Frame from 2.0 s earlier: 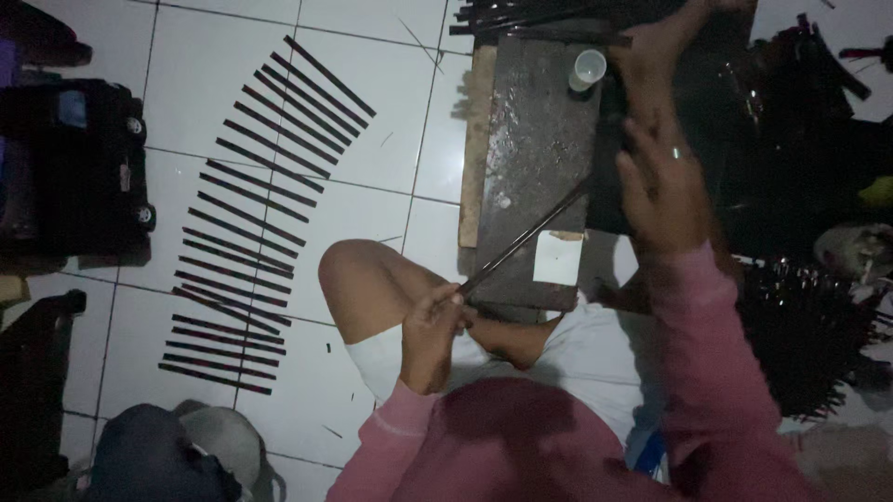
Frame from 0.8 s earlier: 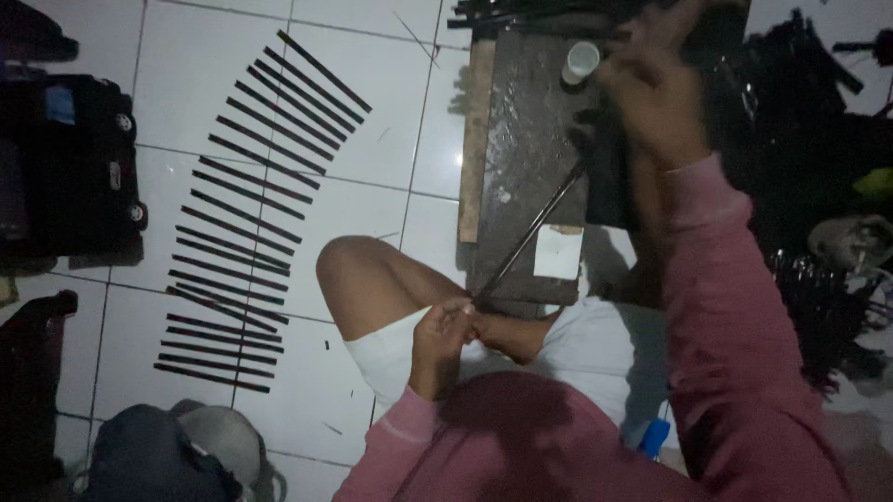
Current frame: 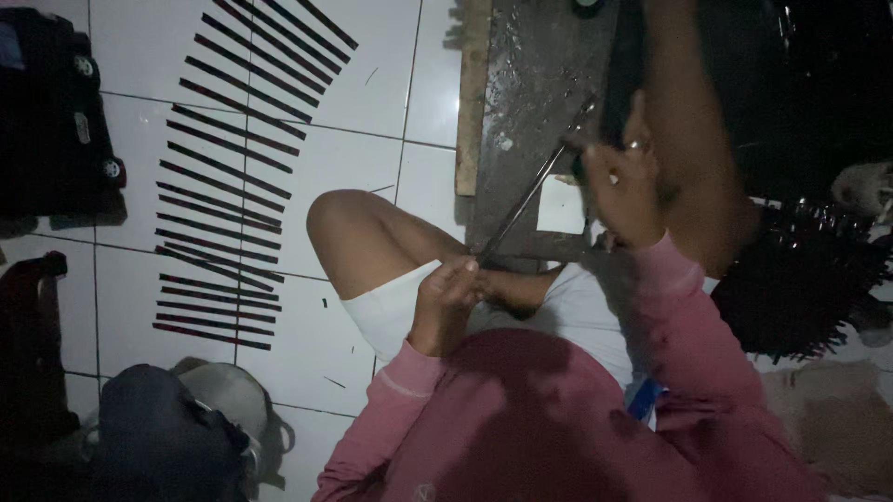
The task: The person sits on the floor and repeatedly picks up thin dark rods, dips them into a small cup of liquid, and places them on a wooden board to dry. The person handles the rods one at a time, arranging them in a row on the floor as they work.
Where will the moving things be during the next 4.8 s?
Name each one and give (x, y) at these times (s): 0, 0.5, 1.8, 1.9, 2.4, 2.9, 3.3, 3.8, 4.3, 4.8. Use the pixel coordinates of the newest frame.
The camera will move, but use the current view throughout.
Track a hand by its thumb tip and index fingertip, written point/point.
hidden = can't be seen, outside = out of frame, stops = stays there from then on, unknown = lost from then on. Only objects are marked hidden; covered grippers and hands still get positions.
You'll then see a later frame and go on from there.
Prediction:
thin dark rod: (537, 181) (540, 178) (465, 173) (372, 143) outside outside stops
thin dark rod: hidden hidden hidden hidden hidden hidden outside outside (536, 146) (533, 171)
left hand: (472, 265)/(481, 262) (473, 265)/(492, 279) (390, 257)/(410, 247) (338, 215)/(357, 202) outside outside/(414, 9) outside outside (468, 230)/(467, 220) (472, 257)/(474, 248)
right hand: (589, 148)/(572, 132) (527, 241)/(514, 219) (649, 116)/(657, 85) (665, 120)/(686, 82) (690, 171)/(694, 154) (660, 189)/(658, 169) (661, 198)/(659, 172) (652, 208)/(651, 180) (654, 151)/(661, 116) outside

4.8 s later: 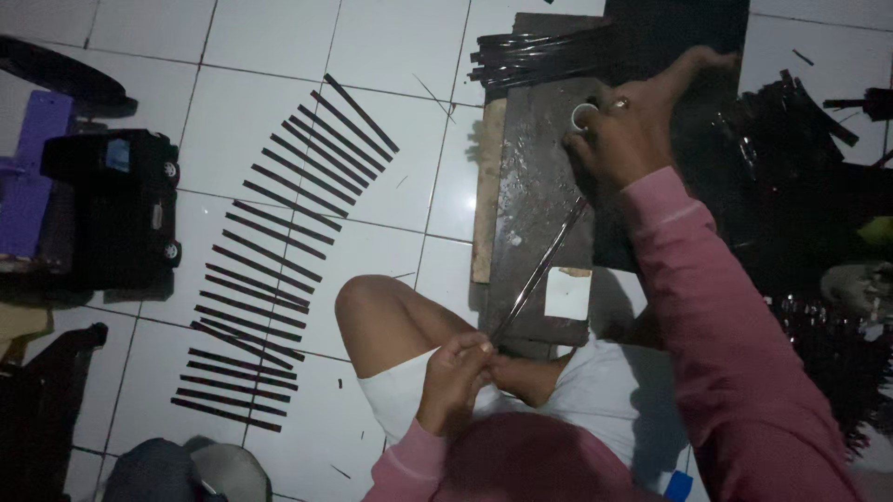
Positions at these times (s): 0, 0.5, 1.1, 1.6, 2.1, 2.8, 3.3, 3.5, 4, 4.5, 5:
thin dark rod: (539, 272) (544, 268) (547, 272) (549, 273) (549, 274) (551, 271) (519, 291) (410, 220) (366, 94) (380, 107) (380, 107)
left hand: (484, 348)/(487, 339) (490, 350)/(498, 347) (495, 355)/(501, 349) (498, 355)/(504, 352) (498, 355)/(516, 364) (500, 355)/(507, 354) (458, 361)/(465, 351) (381, 286)/(392, 273) (385, 122)/(397, 121) (442, 129)/(444, 132) (485, 90)/(461, 83)
right hand: (581, 134)/(592, 116) (575, 139)/(592, 103) (615, 197)/(600, 195) (582, 266)/(569, 256) (540, 344)/(527, 323) (563, 282)/(553, 261) (618, 226)/(607, 206) (643, 247)/(636, 228) (666, 284)/(660, 264) (639, 304)/(633, 279) (641, 312)/(637, 286)

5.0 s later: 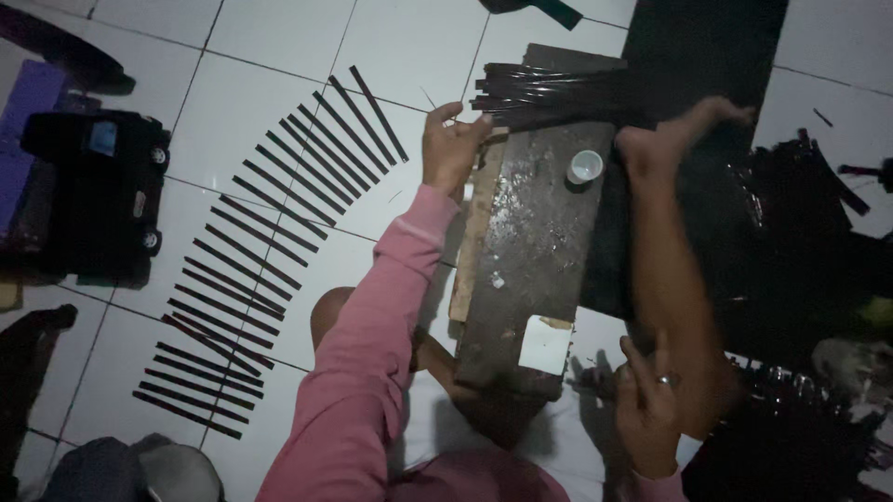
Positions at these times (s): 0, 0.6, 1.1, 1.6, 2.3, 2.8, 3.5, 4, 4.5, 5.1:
thin dark rod: (558, 123) (528, 290) (520, 318) (527, 314) (531, 315) (532, 313) (538, 316) (535, 317) (532, 317) (402, 273)
left hand: (489, 119)/(466, 106) (458, 315)/(463, 298) (455, 384)/(456, 369) (465, 377)/(461, 366) (460, 390)/(462, 383) (460, 388)/(466, 382) (462, 391)/(483, 396) (464, 395)/(473, 391) (459, 396)/(465, 393) (351, 332)/(372, 322)
right hand: (624, 369)/(623, 341) (619, 372)/(622, 343) (585, 200)/(601, 164) (591, 180)/(606, 160) (620, 263)/(603, 258) (577, 299)/(570, 288) (491, 409)/(482, 386) (513, 366)/(508, 343) (533, 355)/(528, 335) (639, 305)/(634, 284)

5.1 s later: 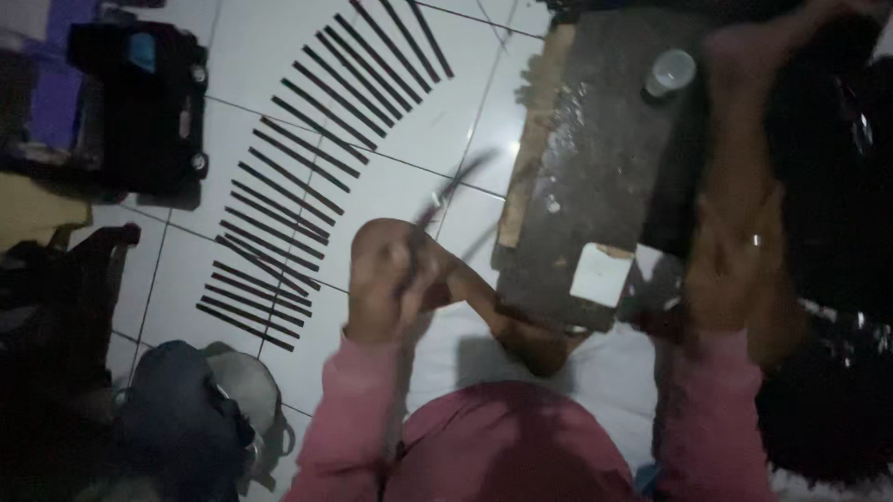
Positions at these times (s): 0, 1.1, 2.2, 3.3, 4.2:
thin dark rod: (449, 188) (439, 16) stops
thin dark rod: hidden hidden outside (588, 230) (577, 237)
left hand: (396, 248)/(417, 240) (517, 18)/(518, 20) outside (521, 310)/(528, 298) (513, 315)/(519, 317)
right hand: (709, 234)/(706, 211) (661, 277)/(662, 256) (653, 280)/(656, 258) (687, 190)/(696, 157) (654, 96)/(685, 58)

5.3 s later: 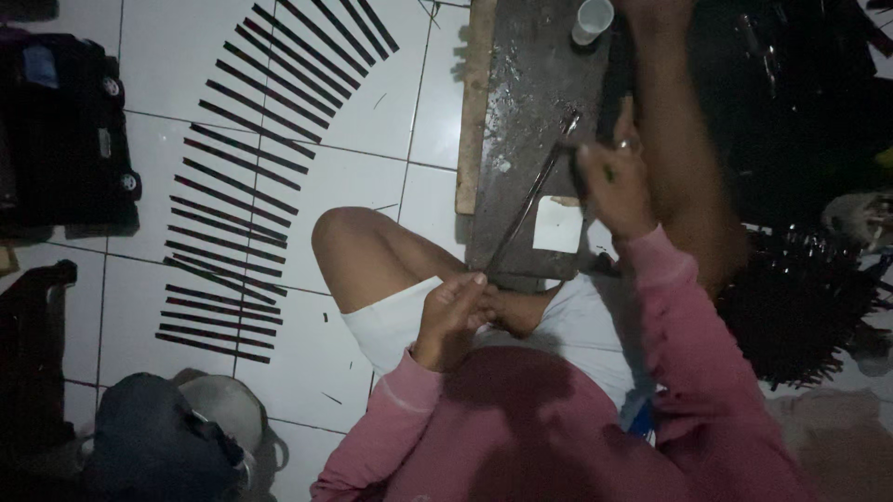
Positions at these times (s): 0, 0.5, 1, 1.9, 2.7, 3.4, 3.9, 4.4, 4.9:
thin dark rod: (532, 195) (531, 192) (528, 196) (514, 214) outside outside stops
thin dark rod: hidden hidden hidden hidden hidden hidden outside (550, 8) (529, 190)
left hand: (478, 278)/(487, 281) (477, 283)/(496, 284) (473, 276)/(496, 286) (453, 295)/(463, 295) (401, 19)/(395, 21) outside outside (434, 91)/(449, 78) (451, 257)/(466, 260)
right hand: (582, 151)/(573, 165) (517, 278)/(506, 258) (506, 289)/(494, 267) (596, 139)/(586, 118) (640, 228)/(640, 210) (612, 235)/(609, 210) (608, 239)/(607, 214) (610, 250)/(611, 225) (609, 202)/(613, 169)

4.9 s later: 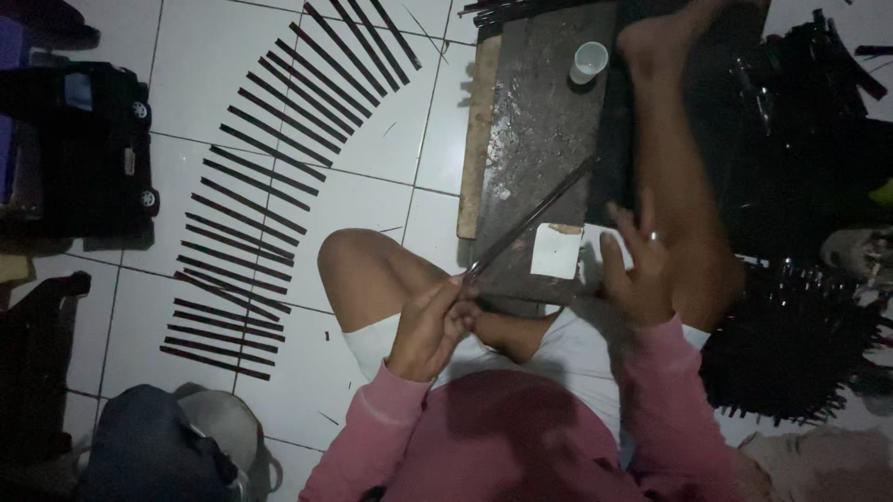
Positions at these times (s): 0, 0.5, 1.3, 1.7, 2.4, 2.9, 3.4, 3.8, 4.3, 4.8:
thin dark rod: (530, 220) (523, 227) (530, 225) (527, 230) (533, 229) (533, 225) (535, 227) (535, 231) (350, 119) (390, 13)
left hand: (454, 283)/(469, 286) (451, 282)/(462, 284) (462, 292)/(472, 290) (460, 298)/(470, 291) (461, 297)/(473, 298) (458, 294)/(477, 301) (459, 297)/(478, 295) (464, 302)/(471, 299) (350, 162)/(360, 164) (421, 37)/(423, 37)
right hand: (608, 234)/(612, 202) (576, 84)/(589, 57) (612, 60)/(620, 40) (613, 171)/(592, 164) (526, 265)/(517, 248) (495, 308)/(484, 285) (483, 307)/(475, 285) (603, 189)/(597, 173) (659, 219)/(655, 204) (641, 244)/(641, 230)

